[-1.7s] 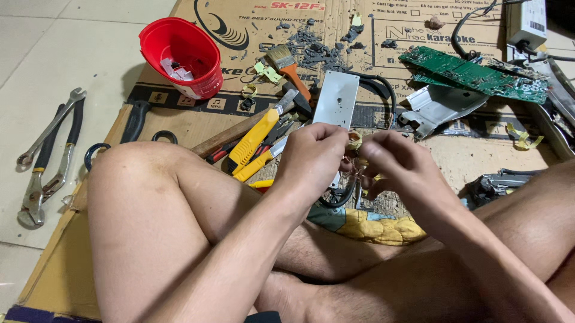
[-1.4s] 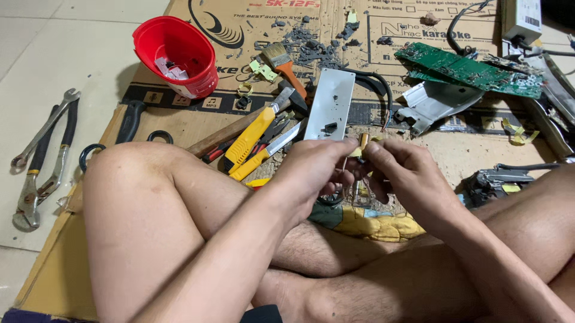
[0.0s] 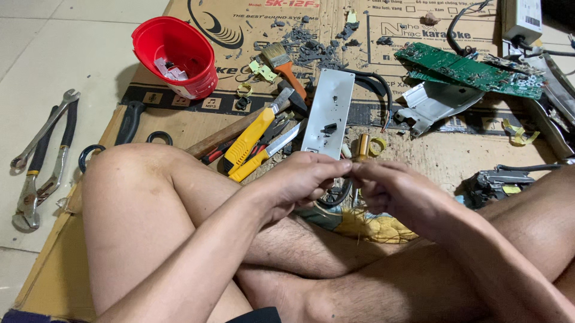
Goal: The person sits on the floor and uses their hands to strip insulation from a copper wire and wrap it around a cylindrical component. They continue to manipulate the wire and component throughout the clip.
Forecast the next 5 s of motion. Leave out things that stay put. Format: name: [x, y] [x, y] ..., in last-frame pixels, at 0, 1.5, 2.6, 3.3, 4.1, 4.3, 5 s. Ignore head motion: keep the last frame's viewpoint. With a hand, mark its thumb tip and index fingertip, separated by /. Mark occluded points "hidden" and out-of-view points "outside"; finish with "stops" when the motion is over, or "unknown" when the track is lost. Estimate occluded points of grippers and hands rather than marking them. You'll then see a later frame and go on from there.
small yellow-taped coil with copper wire: [351, 168] [348, 162] [350, 145] [350, 177] [366, 155] [354, 150] [347, 152]
left hand: [352, 163]/[348, 177] [346, 147]/[342, 158] [339, 134]/[350, 135] [355, 167]/[348, 173] [360, 152]/[356, 149] [351, 133]/[347, 142] [340, 140]/[337, 137]
right hand: [353, 166]/[346, 183] [357, 163]/[357, 191] [345, 159]/[338, 168] [348, 169]/[336, 187] [371, 152]/[364, 160] [356, 152]/[364, 181] [348, 156]/[340, 183]

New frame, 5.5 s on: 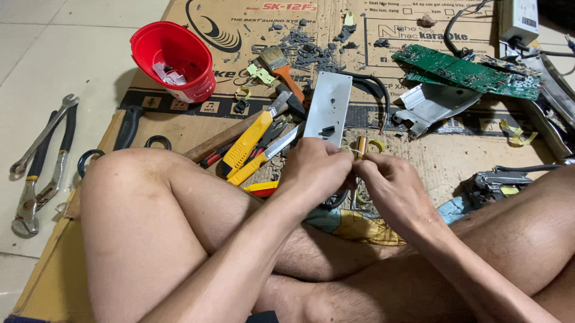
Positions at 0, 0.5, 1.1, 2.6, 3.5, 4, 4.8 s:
small yellow-taped coil with copper wire: [354, 157] [352, 161] [337, 166] [350, 162] [344, 152] [338, 156] [339, 169]
left hand: [348, 159]/[350, 172] [344, 160]/[344, 176] [335, 174]/[321, 180] [346, 169]/[351, 179] [350, 156]/[349, 160] [337, 165]/[333, 161] [334, 157]/[333, 171]
right hand: [359, 158]/[354, 184] [378, 161]/[379, 176] [373, 161]/[374, 180] [357, 168]/[356, 161] [347, 162]/[343, 155] [343, 165]/[341, 164] [351, 157]/[344, 159]

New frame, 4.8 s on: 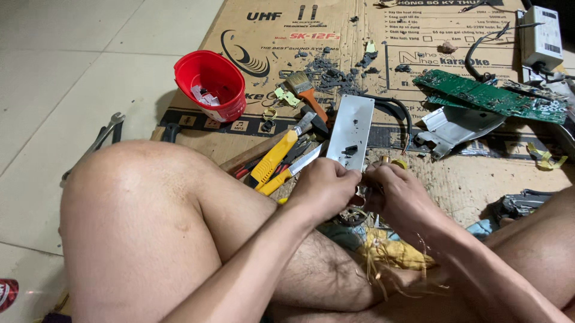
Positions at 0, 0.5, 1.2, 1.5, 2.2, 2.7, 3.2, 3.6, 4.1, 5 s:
small yellow-taped coil with copper wire: [362, 186] [353, 164] [339, 176] [337, 185] [364, 154] [365, 156] [357, 163] [357, 170] [354, 165] [355, 176]
yellow-handled knife: [290, 172] [290, 172] [290, 172] [290, 172] [290, 172] [290, 172] [290, 172] [290, 172] [290, 172] [302, 168]
left hand: [357, 173]/[356, 187] [350, 157]/[352, 167] [339, 168]/[341, 172] [335, 181]/[332, 176] [345, 164]/[347, 167] [351, 185]/[351, 187] [353, 167]/[347, 169] [352, 173]/[347, 175] [345, 169]/[344, 165] [297, 166]/[294, 157]
right hand: [374, 174]/[366, 176] [370, 167]/[358, 164] [343, 159]/[346, 175] [354, 159]/[355, 170] [372, 155]/[365, 158] [377, 156]/[367, 162] [367, 157]/[355, 166] [362, 160]/[351, 172] [357, 170]/[350, 164] [359, 178]/[358, 180]

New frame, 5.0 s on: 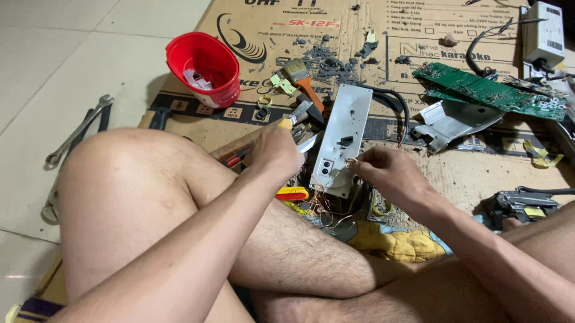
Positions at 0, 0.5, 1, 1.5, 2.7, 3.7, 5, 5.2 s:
yellow-handled knife: [296, 151] [302, 114] [324, 146] [333, 142] [336, 156] [342, 158] [310, 123] [310, 123]
left hand: [291, 153]/[289, 144] [306, 137]/[302, 144] [317, 176]/[312, 178] [325, 154]/[320, 169] [332, 189]/[331, 191] [342, 191]/[342, 204] [342, 151]/[347, 153] [344, 150]/[347, 156]

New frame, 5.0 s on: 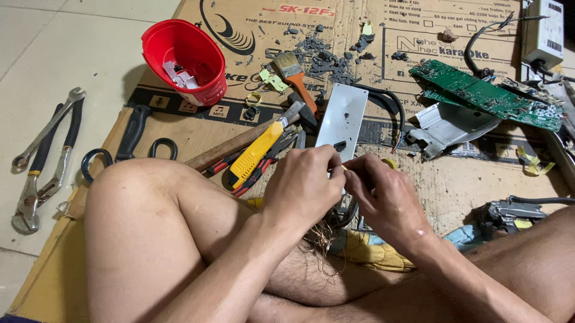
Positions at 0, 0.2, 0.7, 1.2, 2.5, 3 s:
small yellow-taped coil with copper wire: [342, 170] [343, 170] [344, 172] [344, 174] [355, 163] [361, 162]
left hand: [335, 166]/[339, 167] [336, 165]/[340, 170] [332, 169]/[329, 172] [337, 169]/[340, 180] [331, 158]/[335, 156] [333, 169]/[336, 172]
right hand: [347, 179]/[345, 174] [350, 179]/[348, 171] [347, 185]/[344, 179] [351, 181]/[348, 178] [358, 169]/[362, 154] [367, 165]/[362, 151]

